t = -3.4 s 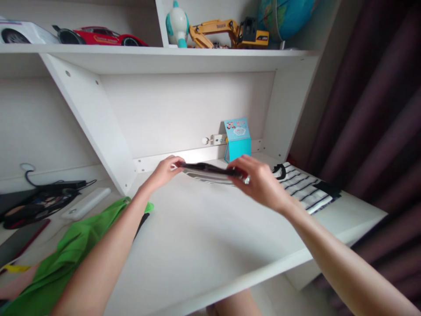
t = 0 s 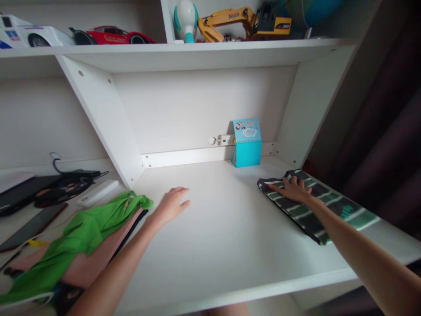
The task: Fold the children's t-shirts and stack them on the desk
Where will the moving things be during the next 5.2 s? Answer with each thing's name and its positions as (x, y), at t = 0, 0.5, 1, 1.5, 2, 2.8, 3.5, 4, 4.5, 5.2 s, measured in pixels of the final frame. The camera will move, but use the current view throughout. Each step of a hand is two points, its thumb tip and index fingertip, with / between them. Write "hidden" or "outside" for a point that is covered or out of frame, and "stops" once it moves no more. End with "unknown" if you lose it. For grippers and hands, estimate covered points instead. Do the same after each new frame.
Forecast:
grey and green striped t-shirt: (316, 204) (305, 205) stops
bright green t-shirt: (82, 235) (57, 207) (214, 217) (218, 238) (215, 234) (217, 269) (198, 154) (215, 228) (207, 210) (214, 218)
left hand: (189, 203)/(191, 194) (111, 157)/(112, 154) (203, 216)/(217, 220) (188, 246)/(208, 253) (201, 269)/(205, 249) unknown
right hand: (271, 185)/(283, 181) (249, 175)/(250, 165) (245, 198)/(239, 190) (263, 260)/(247, 230) (256, 224)/(253, 219) (329, 292)/(309, 280) (341, 138)/(314, 127) (246, 143)/(243, 133) (223, 208)/(226, 193) (163, 291)/(162, 269)

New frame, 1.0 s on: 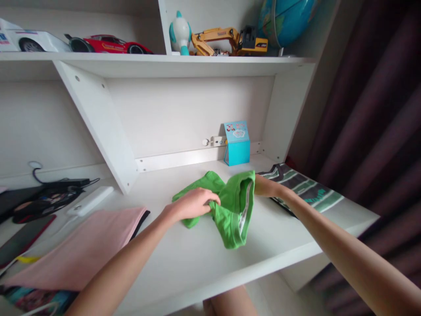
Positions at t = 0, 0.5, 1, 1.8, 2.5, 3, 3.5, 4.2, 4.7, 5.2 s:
bright green t-shirt: (220, 204) (222, 225) (221, 220) (228, 243) (211, 147) (221, 213) (208, 204) (215, 211) (213, 217) (223, 212)
left hand: (208, 207)/(220, 209) (196, 237)/(214, 240) (211, 251)/(212, 236) unknown
right hand: (241, 189)/(236, 183) (261, 239)/(245, 217) (253, 210)/(250, 207) (311, 242)/(297, 236) (308, 130)/(292, 124) (239, 142)/(235, 134) (222, 202)/(222, 189) (176, 281)/(172, 261) unknown

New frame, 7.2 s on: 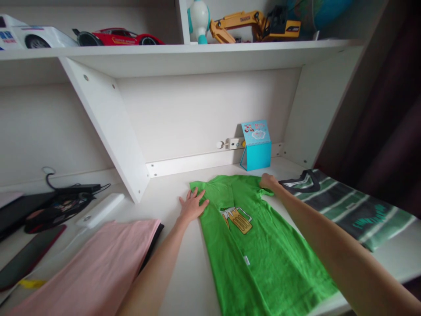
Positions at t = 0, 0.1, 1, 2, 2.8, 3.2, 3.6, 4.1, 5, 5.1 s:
bright green t-shirt: (253, 237) (254, 239) (251, 241) (245, 251) (242, 243) (239, 247) (233, 247) (232, 246) (262, 276) (259, 262)
left hand: (209, 201)/(205, 191) (208, 201)/(205, 192) (209, 201)/(205, 190) (198, 198)/(205, 191) (196, 198)/(202, 191) (203, 201)/(208, 192) (203, 196)/(213, 194) (226, 201)/(224, 191) unknown

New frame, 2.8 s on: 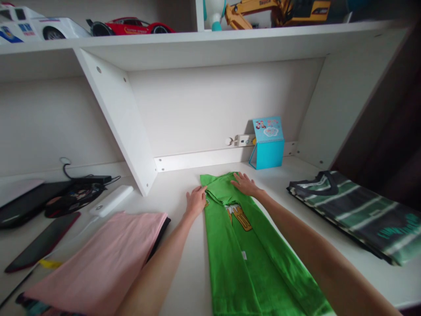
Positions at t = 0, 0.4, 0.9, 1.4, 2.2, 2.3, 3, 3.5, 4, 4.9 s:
bright green t-shirt: (249, 241) (246, 246) (241, 247) (239, 245) (269, 276) (271, 264) (244, 234) (269, 202) (273, 242) (257, 226)
left hand: (203, 193)/(208, 187) (209, 197)/(215, 188) (210, 192)/(220, 190) (234, 198)/(231, 188) unknown
right hand: (233, 181)/(235, 174) (286, 287)/(291, 281) (289, 299)/(283, 299) outside/(266, 269) outside/(322, 310) (299, 237)/(289, 235) (253, 198)/(256, 197) (296, 242)/(284, 236) (284, 236)/(276, 227) (278, 219)/(280, 218)

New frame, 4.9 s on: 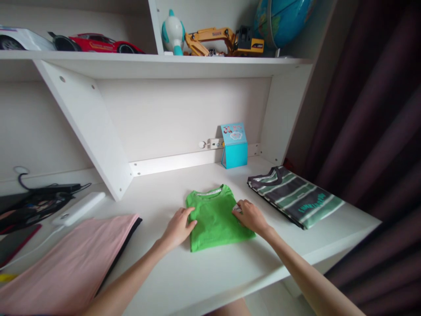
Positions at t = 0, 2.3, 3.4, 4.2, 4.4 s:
bright green t-shirt: (217, 218) (292, 194) stops
pink t-shirt: (72, 262) hidden hidden (192, 174) (208, 237)
right hand: (235, 210)/(238, 209) (259, 181)/(255, 175) (293, 120)/(300, 127) (273, 184)/(268, 184) (277, 254)/(273, 256)

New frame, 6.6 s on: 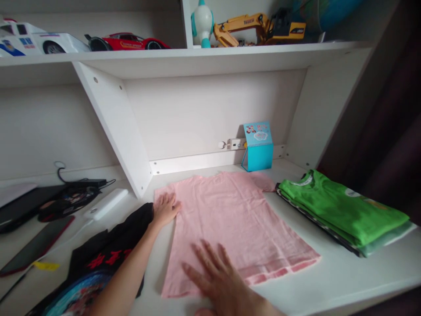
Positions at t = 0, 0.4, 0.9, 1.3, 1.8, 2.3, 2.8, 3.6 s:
pink t-shirt: (227, 228) (226, 230) (228, 232) (241, 229) (250, 229) (244, 229) (246, 231) (242, 241)
left hand: (180, 204)/(175, 195) (169, 197)/(168, 196) (163, 195)/(161, 195) unknown
right hand: (199, 315)/(190, 262) outside/(174, 292) (164, 296)/(159, 288) (216, 264)/(214, 270) (252, 275)/(244, 274) (226, 299)/(220, 261) (228, 305)/(221, 270) (249, 217)/(243, 211)

